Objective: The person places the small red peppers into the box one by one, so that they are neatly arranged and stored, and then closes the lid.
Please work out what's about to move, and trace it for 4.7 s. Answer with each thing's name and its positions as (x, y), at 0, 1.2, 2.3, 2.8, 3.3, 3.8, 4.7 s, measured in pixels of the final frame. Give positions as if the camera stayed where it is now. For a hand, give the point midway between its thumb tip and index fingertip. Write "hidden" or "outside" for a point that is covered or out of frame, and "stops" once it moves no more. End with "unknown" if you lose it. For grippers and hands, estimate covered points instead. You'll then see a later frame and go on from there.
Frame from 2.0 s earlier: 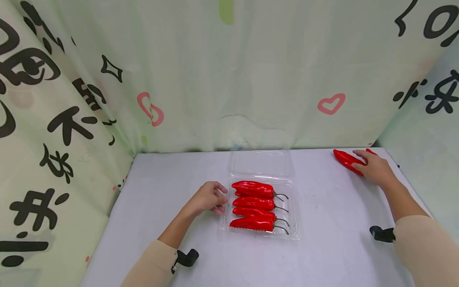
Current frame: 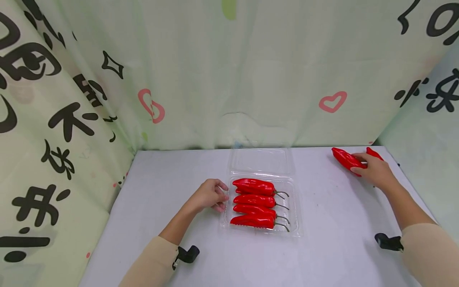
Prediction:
red pepper: (349, 160) (324, 162) (290, 170) (277, 174) (266, 181) (256, 187) (253, 192)
right hand: (356, 163) (331, 164) (299, 171) (286, 176) (276, 181) (267, 186) (263, 193)

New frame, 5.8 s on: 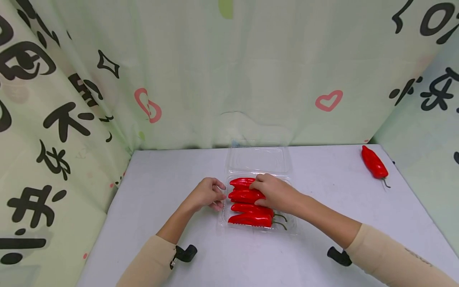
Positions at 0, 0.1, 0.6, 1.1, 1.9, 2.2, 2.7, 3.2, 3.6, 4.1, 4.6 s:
right hand: (260, 197) (259, 197) (258, 196) (259, 196) (263, 192) (272, 188) (292, 181) (316, 170) (339, 162) (370, 156) (380, 160)

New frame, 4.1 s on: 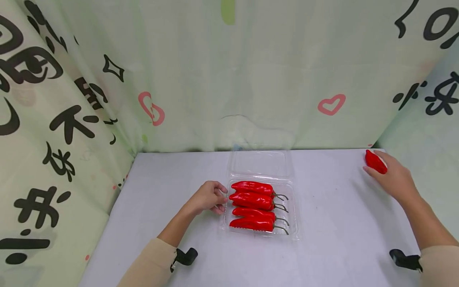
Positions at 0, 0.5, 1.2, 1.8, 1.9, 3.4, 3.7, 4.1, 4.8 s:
red pepper: (379, 165) (377, 167) (376, 166) (375, 167) (374, 168) (343, 166) (330, 167) (316, 171) (286, 183)
right hand: (374, 160) (384, 164) (383, 170) (382, 171) (382, 171) (351, 170) (339, 171) (326, 175) (296, 185)

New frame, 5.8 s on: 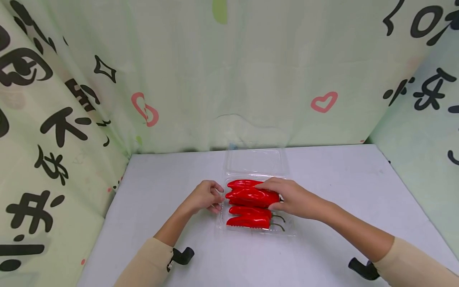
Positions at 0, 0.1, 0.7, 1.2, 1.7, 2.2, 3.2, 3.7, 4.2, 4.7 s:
red pepper: (255, 197) (254, 197) (250, 204) (249, 207) stops
right hand: (267, 197) (266, 198) (261, 205) (260, 208) (260, 208) (259, 207) (261, 207) (261, 206) (271, 192) (280, 174)

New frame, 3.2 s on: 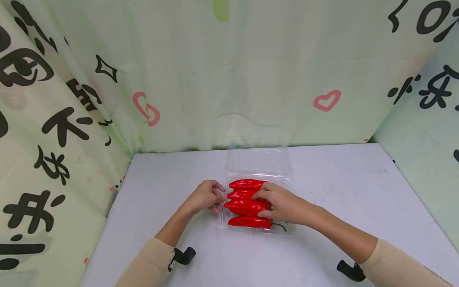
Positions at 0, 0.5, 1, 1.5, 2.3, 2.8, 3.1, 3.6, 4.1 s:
right hand: (262, 207) (263, 206) (273, 192) (282, 174) (292, 153) (292, 148) (291, 148) (289, 150) (289, 145)

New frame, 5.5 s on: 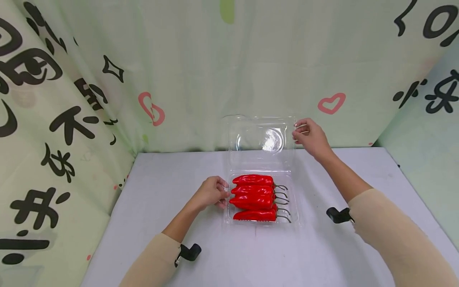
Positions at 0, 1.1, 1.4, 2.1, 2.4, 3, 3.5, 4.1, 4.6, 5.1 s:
clear plastic box with hinged lid: (261, 179) (261, 179) (261, 181) (262, 187) stops
left hand: (235, 190) (235, 185) (236, 185) (235, 184) (235, 183) (233, 181) (230, 179) (232, 190) (233, 200) (233, 206)
right hand: (298, 130) (306, 144) (307, 150) (309, 167) (311, 173) (310, 183) (309, 191) (307, 198) (310, 194) (305, 202)

